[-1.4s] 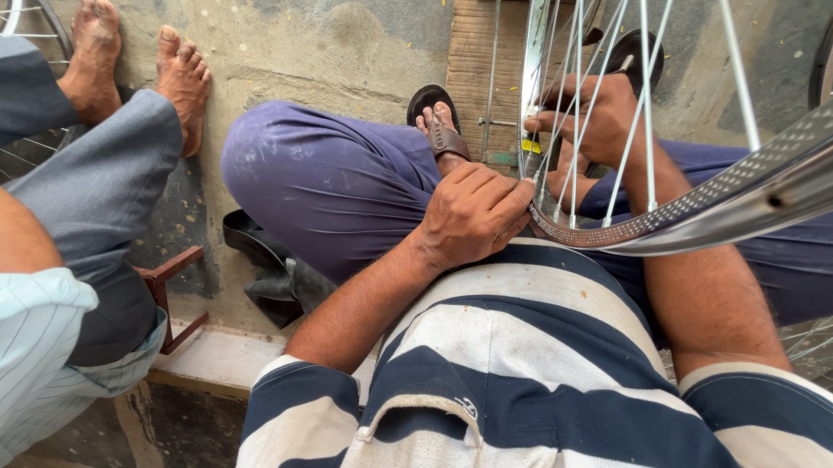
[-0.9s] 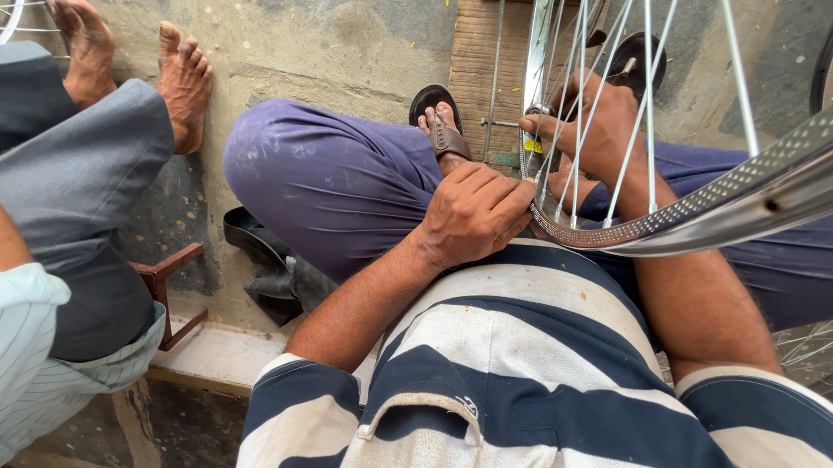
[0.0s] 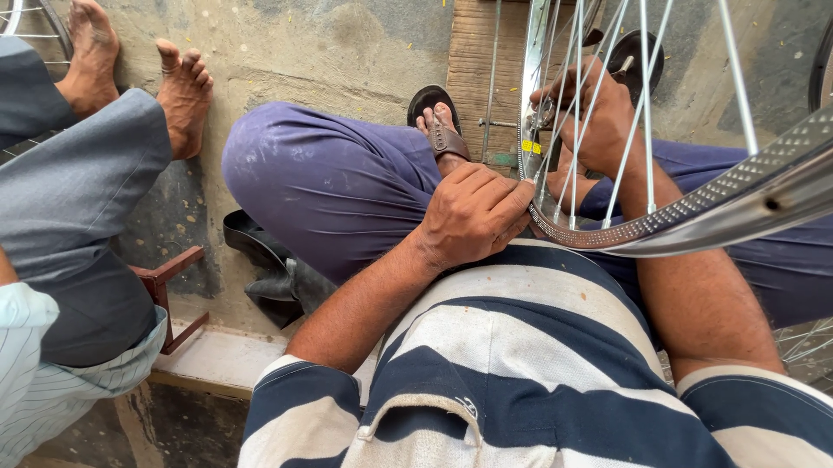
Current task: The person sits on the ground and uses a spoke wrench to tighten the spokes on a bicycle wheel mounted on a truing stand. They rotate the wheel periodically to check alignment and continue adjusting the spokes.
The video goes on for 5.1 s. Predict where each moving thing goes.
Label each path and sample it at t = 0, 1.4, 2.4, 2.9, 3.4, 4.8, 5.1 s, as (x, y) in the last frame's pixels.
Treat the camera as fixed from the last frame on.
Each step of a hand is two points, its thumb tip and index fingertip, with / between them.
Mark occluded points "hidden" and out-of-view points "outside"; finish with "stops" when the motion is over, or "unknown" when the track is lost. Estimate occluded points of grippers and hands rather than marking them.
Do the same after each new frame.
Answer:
small metal spoke wrench: (543, 112) (582, 62) (597, 51) (588, 56) hidden (587, 49) (586, 50)
left hand: (530, 213)/(531, 186) (604, 283)/(585, 214) (524, 199)/(523, 175) (536, 229)/(525, 176) unknown
right hand: (553, 111)/(556, 90) (587, 79)/(593, 67) (611, 53)/(604, 43) (612, 49)/(600, 48) (605, 44)/(607, 24) (597, 40)/(597, 35) (605, 35)/(599, 41)

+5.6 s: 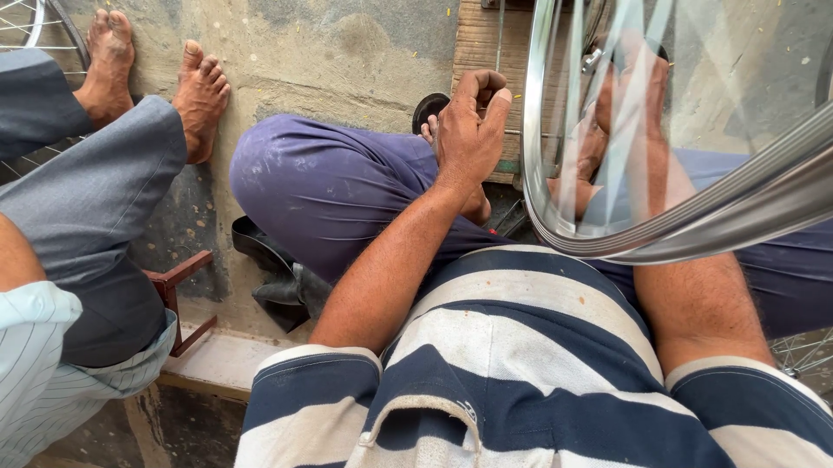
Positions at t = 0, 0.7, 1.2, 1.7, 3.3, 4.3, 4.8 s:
silver spoked bicycle wheel: (647, 130) (647, 130) (647, 130) (647, 130) (534, 36) (614, 58) (614, 58)
left hand: (504, 93)/(500, 84) (487, 74)/(478, 61) (468, 54)/(457, 52) (465, 49)/(456, 44) (436, 60)/(448, 67) (461, 71)/(467, 70) (416, 79)/(446, 70)
right hand: (609, 53)/(606, 42) (558, 54)/(561, 48) (562, 51)/(561, 78) (558, 76)/(558, 64) (598, 13)/outside (494, 171)/(532, 66) (504, 190)/(540, 73)

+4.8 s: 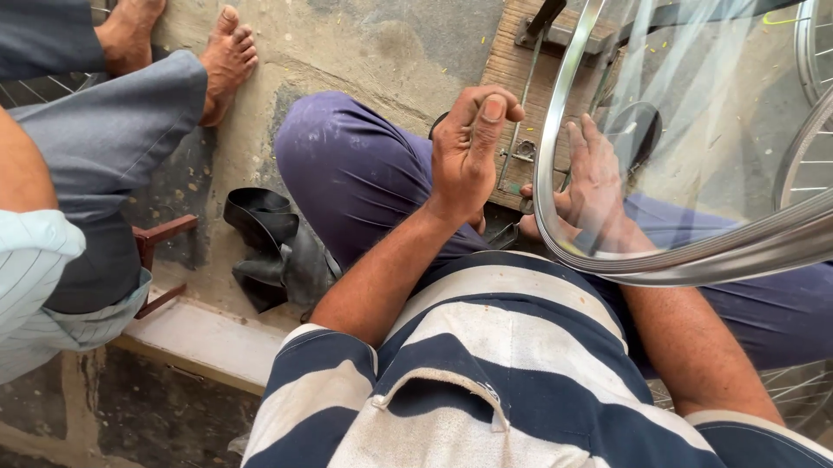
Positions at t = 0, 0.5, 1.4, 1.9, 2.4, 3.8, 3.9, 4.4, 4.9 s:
silver spoked bicycle wheel: (670, 137) (754, 128) outside outside outside outside outside outside outside
left hand: (496, 109)/(516, 107) (637, 293)/(634, 170) (650, 245)/(651, 128) (618, 2)/outside outside (599, 4)/outside outside outside outside
right hand: (523, 220)/(575, 126) (583, 178)/(566, 133) outside outside outside (735, 50)/outside (752, 47)/outside (815, 2)/outside outside

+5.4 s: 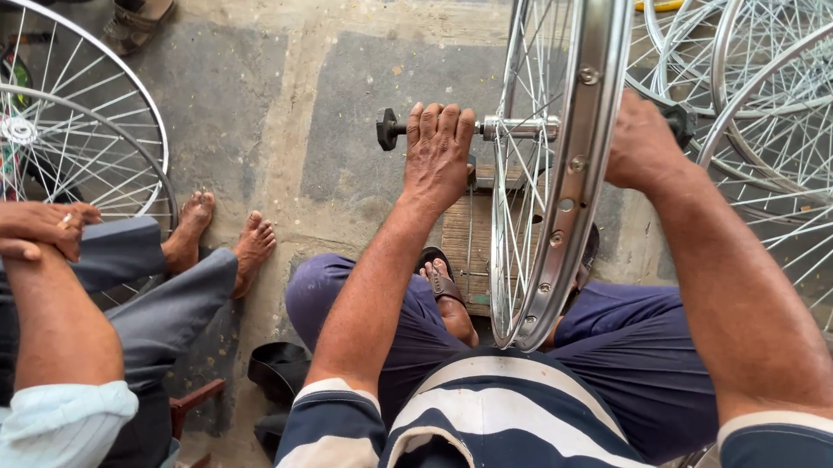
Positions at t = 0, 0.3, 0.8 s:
right hand: (582, 141)/(592, 145) (575, 134)/(575, 119) (578, 137)/(588, 147)

